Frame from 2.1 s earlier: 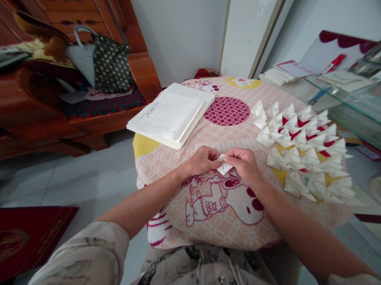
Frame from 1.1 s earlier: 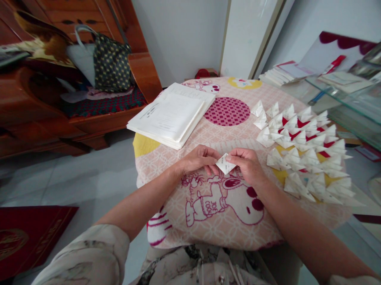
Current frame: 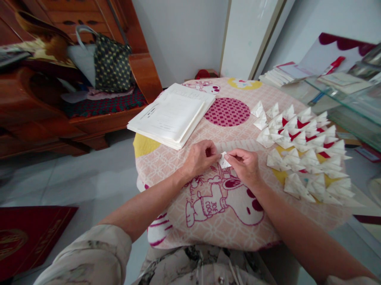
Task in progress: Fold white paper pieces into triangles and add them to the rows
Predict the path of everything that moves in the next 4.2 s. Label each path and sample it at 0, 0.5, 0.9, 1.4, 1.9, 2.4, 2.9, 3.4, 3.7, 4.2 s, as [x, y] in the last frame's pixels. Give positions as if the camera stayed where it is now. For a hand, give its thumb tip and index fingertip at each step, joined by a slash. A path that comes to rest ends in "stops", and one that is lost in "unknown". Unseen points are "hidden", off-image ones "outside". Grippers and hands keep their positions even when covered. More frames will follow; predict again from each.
small folded white paper: [224, 161] [221, 157] [219, 165] [218, 168] [216, 168] [217, 163] stops
left hand: [220, 156]/[215, 157] [221, 153]/[222, 155] [221, 158]/[222, 159] [217, 162]/[219, 159] [213, 171]/[214, 168] [214, 166]/[213, 170] [213, 161]/[209, 166] [212, 161]/[210, 163] [213, 161]/[212, 160] [215, 162]/[213, 162]
right hand: [225, 155]/[225, 162] [226, 156]/[221, 155] [225, 158]/[228, 165] [224, 165]/[226, 169] [220, 174]/[220, 174] [222, 166]/[223, 174] [222, 163]/[227, 169] [223, 162]/[225, 166] [221, 162]/[225, 166] [221, 164]/[221, 163]

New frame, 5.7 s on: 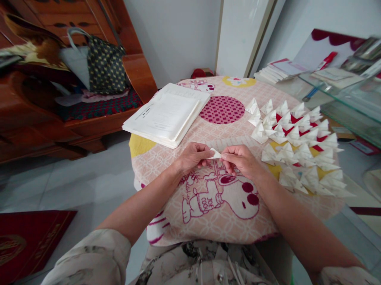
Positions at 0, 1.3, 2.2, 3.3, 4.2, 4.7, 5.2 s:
small folded white paper: [215, 154] [220, 154] [220, 161] [220, 159] [222, 155] stops
left hand: [217, 153]/[210, 159] [216, 156]/[216, 161] [218, 169]/[215, 171] [220, 160]/[219, 167] [221, 156]/[218, 163] [223, 159]/[215, 163] [223, 153]/[213, 164]
right hand: [221, 156]/[222, 163] [223, 154]/[229, 160] [223, 160]/[229, 165] [223, 159]/[229, 164] [225, 155]/[230, 160] [220, 157]/[224, 165] [221, 157]/[226, 166]

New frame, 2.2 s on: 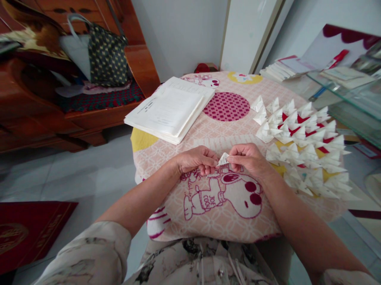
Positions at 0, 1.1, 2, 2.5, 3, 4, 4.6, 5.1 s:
small folded white paper: [223, 159] [223, 157] [225, 153] [221, 152] [223, 153] [220, 152] [219, 149] [217, 151]
left hand: [221, 167]/[218, 169] [224, 158]/[221, 165] [224, 154]/[220, 160] [227, 157]/[218, 161] [226, 151]/[215, 162] [223, 154]/[214, 160] [215, 140]/[216, 153] [219, 148]/[213, 150]
right hand: [227, 158]/[232, 164] [226, 157]/[232, 162] [228, 153]/[233, 158] [223, 155]/[227, 163] [225, 155]/[229, 164] [221, 158]/[225, 165] [222, 154]/[231, 163] [219, 158]/[221, 156]

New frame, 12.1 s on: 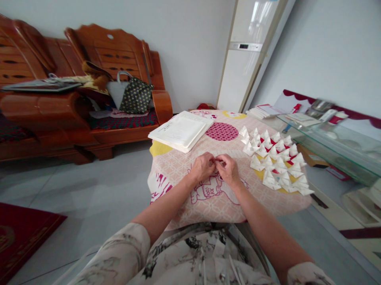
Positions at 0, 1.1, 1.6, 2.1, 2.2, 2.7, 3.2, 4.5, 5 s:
left hand: [213, 164]/[215, 164] [211, 165]/[212, 165] [211, 164]/[212, 164] [211, 165]/[213, 164] [211, 165]/[213, 164] [211, 165]/[213, 165] [211, 165]/[213, 165] [213, 167]/[216, 166] [202, 147]/[207, 152]
right hand: [218, 163]/[215, 162] [222, 165]/[219, 166] [222, 166]/[216, 167] [220, 166]/[220, 169] [221, 167]/[218, 167] [220, 168]/[217, 163] [221, 164]/[222, 169] [224, 166]/[220, 163] [227, 160]/[223, 158]

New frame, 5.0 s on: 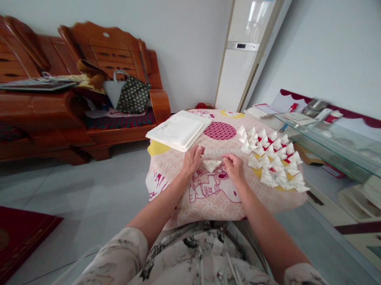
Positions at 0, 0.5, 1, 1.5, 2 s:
small folded white paper: [212, 165] [211, 162] [262, 149] hidden hidden
left hand: [200, 146]/[205, 151] [202, 148]/[204, 153] [204, 152]/[205, 155] [204, 155]/[205, 156] unknown
right hand: [225, 159]/[221, 157] [220, 164]/[217, 164] [269, 149]/[264, 147] [272, 147]/[267, 145] [257, 239]/[255, 253]

